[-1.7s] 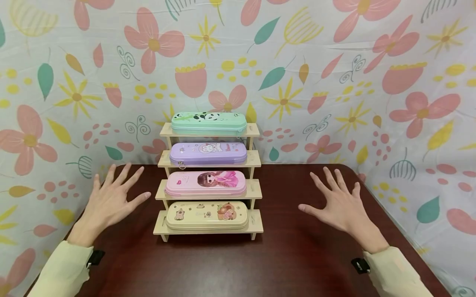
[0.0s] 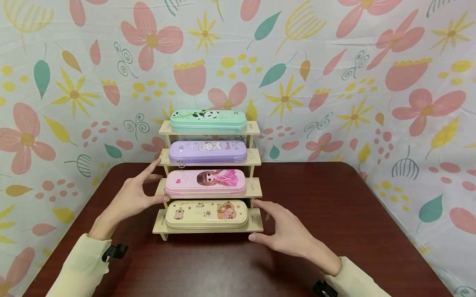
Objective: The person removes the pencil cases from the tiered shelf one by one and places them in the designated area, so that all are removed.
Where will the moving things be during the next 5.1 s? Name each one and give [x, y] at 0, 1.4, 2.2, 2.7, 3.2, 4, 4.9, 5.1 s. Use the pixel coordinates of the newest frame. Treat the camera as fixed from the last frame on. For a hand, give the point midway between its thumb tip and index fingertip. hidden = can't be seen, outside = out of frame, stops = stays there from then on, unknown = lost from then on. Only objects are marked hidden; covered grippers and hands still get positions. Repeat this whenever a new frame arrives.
cream pencil case with cartoon animals: [207, 214] [207, 214] [210, 214] [209, 215] [209, 216] [212, 218] [215, 218] [219, 216]
right hand: [258, 218] [245, 215] [246, 215] [245, 216] [245, 215] [244, 217] [249, 216] [253, 214]

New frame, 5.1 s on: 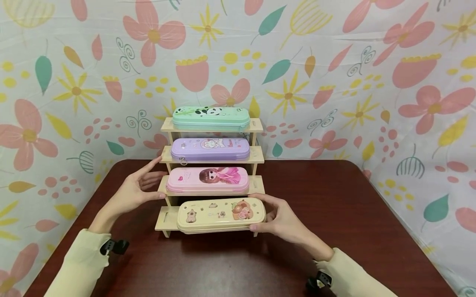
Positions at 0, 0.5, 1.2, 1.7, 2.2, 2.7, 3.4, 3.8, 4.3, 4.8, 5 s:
cream pencil case with cartoon animals: [222, 214] [242, 214] [293, 189] [315, 180] [318, 178] [317, 177] [315, 177] stops
right hand: [256, 212] [279, 209] [331, 187] [351, 177] [350, 176] [346, 174] [343, 177] [342, 178] [341, 177] stops

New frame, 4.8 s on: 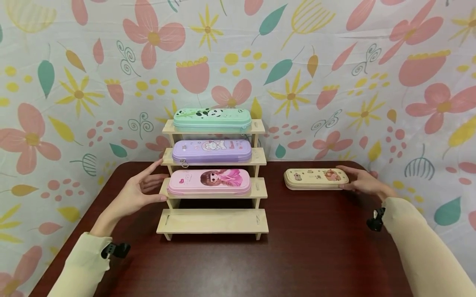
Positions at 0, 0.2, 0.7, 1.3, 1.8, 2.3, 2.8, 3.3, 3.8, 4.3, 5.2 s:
right hand: [346, 175] [346, 176] [347, 176] [351, 176] [326, 186] [293, 194] [262, 189] [250, 183] [246, 183] stops

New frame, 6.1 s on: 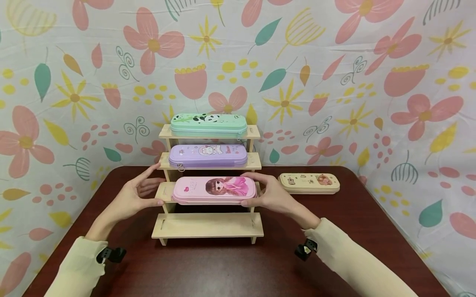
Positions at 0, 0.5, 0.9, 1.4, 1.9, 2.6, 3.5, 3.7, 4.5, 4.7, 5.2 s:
pink pencil case with girl picture: [214, 190] [225, 193] [238, 196] [257, 196] [286, 197] [320, 198] [319, 199] stops
right hand: [248, 190] [259, 192] [272, 195] [293, 193] [323, 194] [353, 196] [349, 198] stops

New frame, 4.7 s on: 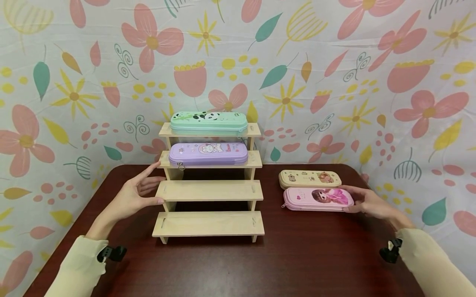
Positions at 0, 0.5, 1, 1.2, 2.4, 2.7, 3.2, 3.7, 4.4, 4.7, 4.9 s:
right hand: [349, 197] [348, 195] [347, 192] [346, 191] [350, 189] [348, 187] [320, 186] [294, 179] [262, 161] [255, 157] [253, 155]

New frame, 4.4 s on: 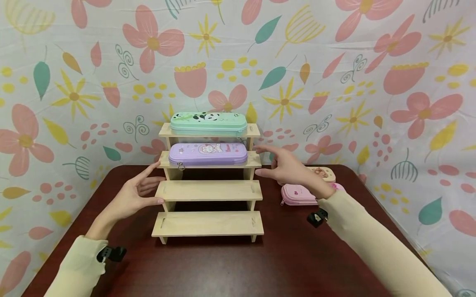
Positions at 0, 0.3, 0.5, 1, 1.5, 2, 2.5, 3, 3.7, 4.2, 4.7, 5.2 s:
purple pencil case with bunny picture: [208, 153] [208, 153] [208, 153] [208, 153] [208, 154] [210, 155] [211, 157] [212, 157] [213, 158] [216, 160] [223, 164] [233, 166]
right hand: [261, 161] [254, 157] [252, 155] [245, 153] [243, 152] [244, 155] [244, 155] [246, 157] [246, 159] [249, 158] [256, 163] [266, 165]

